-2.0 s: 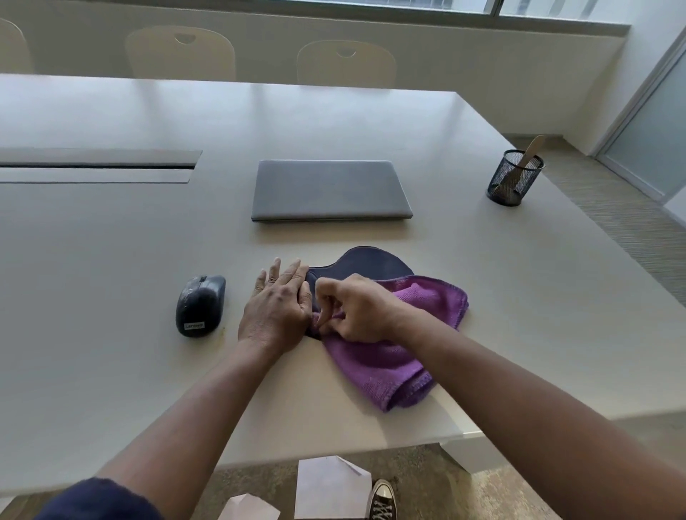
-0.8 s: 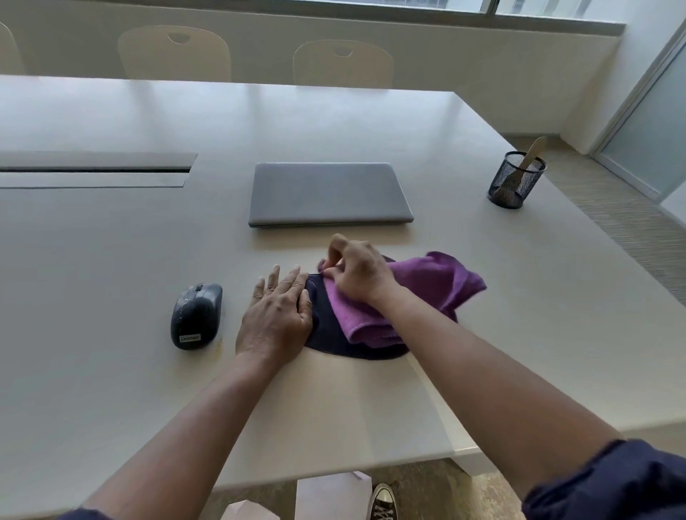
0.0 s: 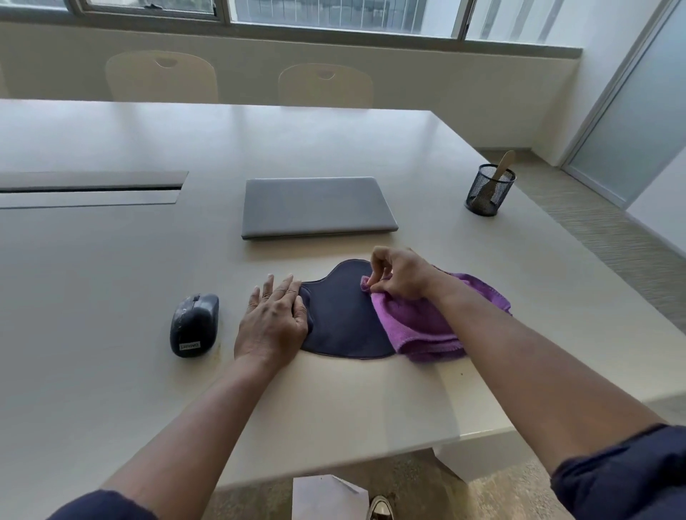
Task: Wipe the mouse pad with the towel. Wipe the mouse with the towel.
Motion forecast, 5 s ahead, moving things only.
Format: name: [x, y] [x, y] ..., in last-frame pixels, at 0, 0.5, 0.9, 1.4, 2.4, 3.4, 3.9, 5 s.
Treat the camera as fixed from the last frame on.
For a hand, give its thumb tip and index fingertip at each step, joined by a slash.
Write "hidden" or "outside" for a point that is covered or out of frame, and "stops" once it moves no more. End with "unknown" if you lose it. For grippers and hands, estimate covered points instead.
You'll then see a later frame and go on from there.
purple towel: [434, 319] [437, 347] [399, 343] [380, 331] [320, 296] [258, 320] [259, 322] [245, 326]
black computer mouse: [194, 325] [194, 325] [194, 325] [194, 325] [194, 325] [177, 326] [174, 326] [171, 334]
left hand: [296, 298]/[294, 275] [297, 300]/[296, 277] [296, 298]/[295, 274] [298, 298]/[296, 274] [242, 251]/[244, 233] [191, 361]/[184, 286] stops
right hand: [372, 290]/[380, 276] [369, 339]/[374, 319] [329, 308]/[339, 303] [317, 293]/[322, 286] [284, 237]/[280, 231] [200, 272]/[194, 268] [199, 284]/[185, 284] [180, 302]/[165, 288]

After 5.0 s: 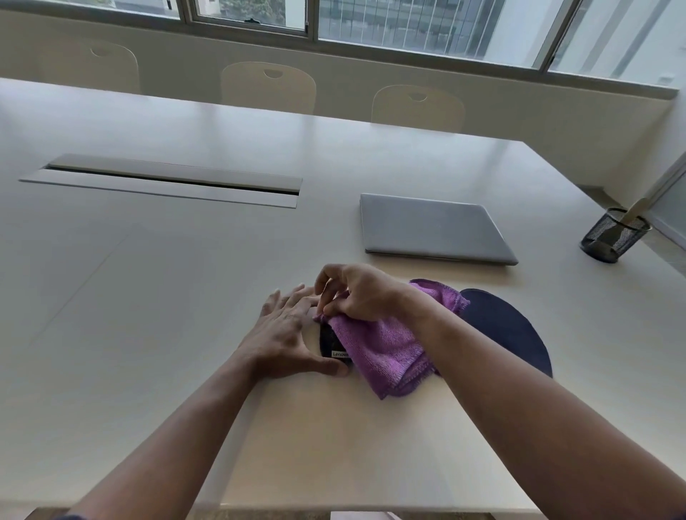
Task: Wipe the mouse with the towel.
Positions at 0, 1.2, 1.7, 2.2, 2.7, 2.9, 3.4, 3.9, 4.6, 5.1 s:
purple towel: [391, 343] [402, 340] [401, 338] [387, 337] [382, 337] [402, 346] [407, 348] [400, 337] [384, 339] [379, 325]
black computer mouse: [336, 341] [343, 327] [333, 318] [324, 320] [321, 324] [328, 319] stops
left hand: [347, 368]/[330, 294] [341, 365]/[361, 292] [359, 354]/[321, 288] [354, 352]/[321, 286] [353, 350]/[327, 285] [355, 353]/[326, 291] [355, 352]/[325, 291] [356, 352]/[325, 289] [354, 352]/[328, 288] [358, 351]/[320, 282]
right hand: [329, 309]/[319, 293] [361, 285]/[366, 278] [354, 279]/[359, 276] [324, 296]/[325, 288] [327, 308]/[319, 291] [352, 326]/[335, 303] [363, 325]/[354, 300] [353, 299]/[355, 282] [328, 308]/[317, 286] [328, 285]/[330, 269]

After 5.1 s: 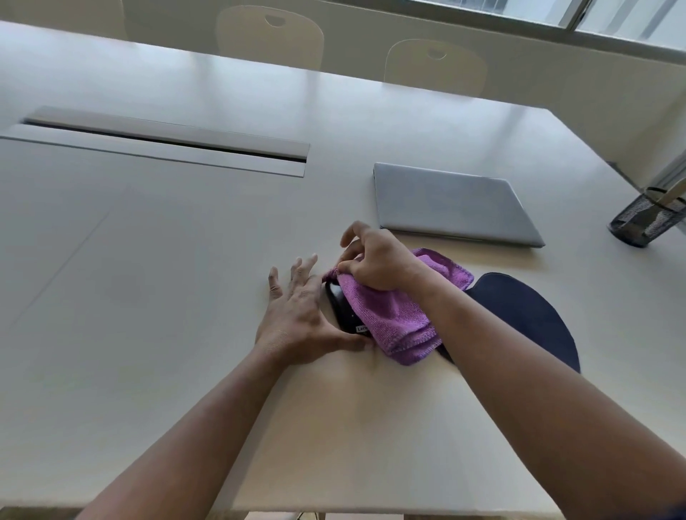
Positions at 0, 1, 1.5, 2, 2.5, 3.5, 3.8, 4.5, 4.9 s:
black computer mouse: [345, 308] [340, 305] [341, 303] [340, 305] [343, 302] [334, 299] stops
left hand: [376, 342]/[333, 263] [375, 334]/[324, 265] [378, 335]/[329, 264] [376, 335]/[327, 262] [378, 339]/[327, 265] [358, 315]/[317, 259] [357, 313]/[317, 261] [360, 310]/[312, 263] [362, 310]/[316, 264]
right hand: [341, 266]/[344, 248] [335, 270]/[334, 254] [341, 261]/[340, 243] [334, 269]/[328, 253] [345, 260]/[346, 246] [345, 265]/[350, 261] [352, 257]/[352, 250] [343, 266]/[345, 250] [343, 276]/[342, 257]

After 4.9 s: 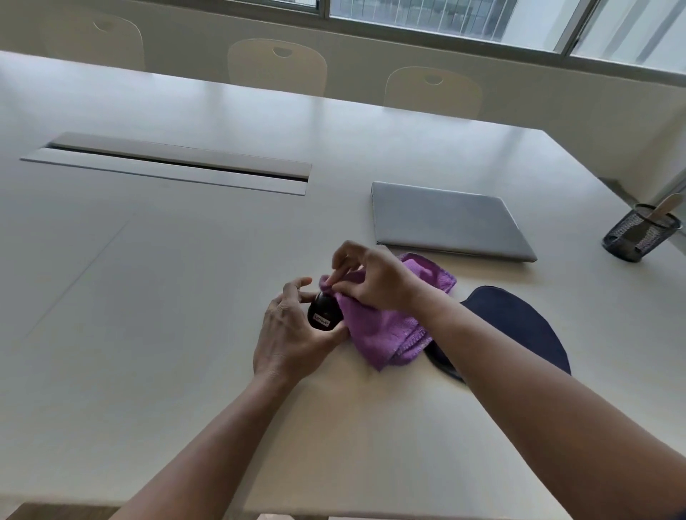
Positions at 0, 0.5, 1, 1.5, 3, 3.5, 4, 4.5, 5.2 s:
purple towel: [388, 319] [390, 322] [388, 322] [381, 322] [381, 319] [403, 329] [389, 315] [399, 267] [355, 283]
black computer mouse: [326, 310] [325, 311] [324, 312] [323, 313] [328, 314] [330, 309] [331, 310] [332, 311] [306, 312]
left hand: [355, 319]/[313, 276] [359, 313]/[318, 275] [355, 315]/[310, 269] [354, 315]/[320, 280] [344, 347]/[317, 261] [344, 345]/[324, 267] [344, 349]/[324, 269] [344, 345]/[323, 269] [316, 348]/[298, 266]
right hand: [339, 287]/[337, 269] [337, 287]/[335, 269] [336, 289]/[329, 272] [330, 289]/[319, 267] [328, 283]/[323, 257] [351, 324]/[331, 295] [345, 278]/[334, 273] [418, 192]/[395, 182] [372, 292]/[366, 269]

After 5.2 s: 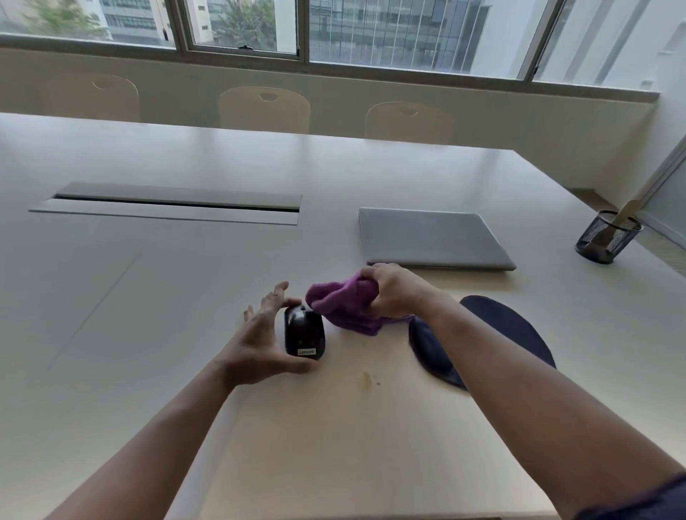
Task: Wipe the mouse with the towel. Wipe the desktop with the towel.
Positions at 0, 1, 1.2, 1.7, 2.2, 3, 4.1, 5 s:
purple towel: [348, 302] [335, 343] [345, 390] [419, 510] outside outside [569, 317] [507, 348]
dark blue mouse pad: [485, 342] [485, 342] [485, 342] [485, 342] [485, 342] [486, 349] [444, 268] [432, 272]
left hand: [315, 365]/[295, 290] [313, 372]/[289, 295] [309, 370]/[282, 300] [358, 399]/[340, 328] [460, 417]/[452, 364] [492, 333]/[451, 302] [438, 246]/[432, 244] [469, 305]/[462, 288]
right hand: [365, 309]/[357, 288] [356, 366]/[337, 349] [376, 405]/[346, 385] [457, 499]/[414, 492] outside outside [571, 314]/[571, 307] [518, 373]/[488, 348]

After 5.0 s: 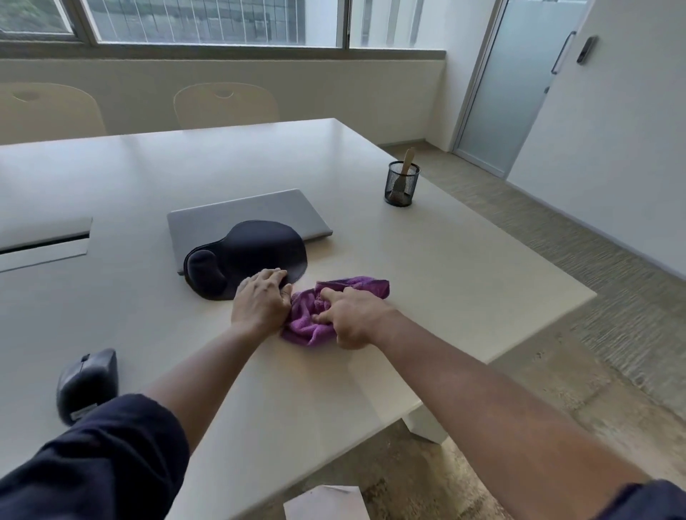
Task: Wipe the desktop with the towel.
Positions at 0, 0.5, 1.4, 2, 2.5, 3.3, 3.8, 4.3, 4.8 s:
purple towel: [322, 311] [411, 344] [360, 317] [212, 477] [243, 337] [221, 340] [417, 352] [503, 323] [513, 263]
left hand: [288, 282]/[282, 267] [323, 307]/[313, 288] [210, 374]/[209, 351] [126, 428]/[124, 397] [152, 429]/[151, 399] [160, 424]/[151, 393] [211, 399]/[200, 376] [481, 339]/[475, 356] [508, 245]/[508, 252]
right hand: [332, 330]/[309, 317] [433, 348]/[414, 355] [355, 336]/[361, 323] [248, 444]/[211, 464] [256, 366]/[262, 342] [178, 354]/[188, 336] [386, 342]/[393, 342] [503, 342]/[509, 330] [534, 284]/[544, 264]

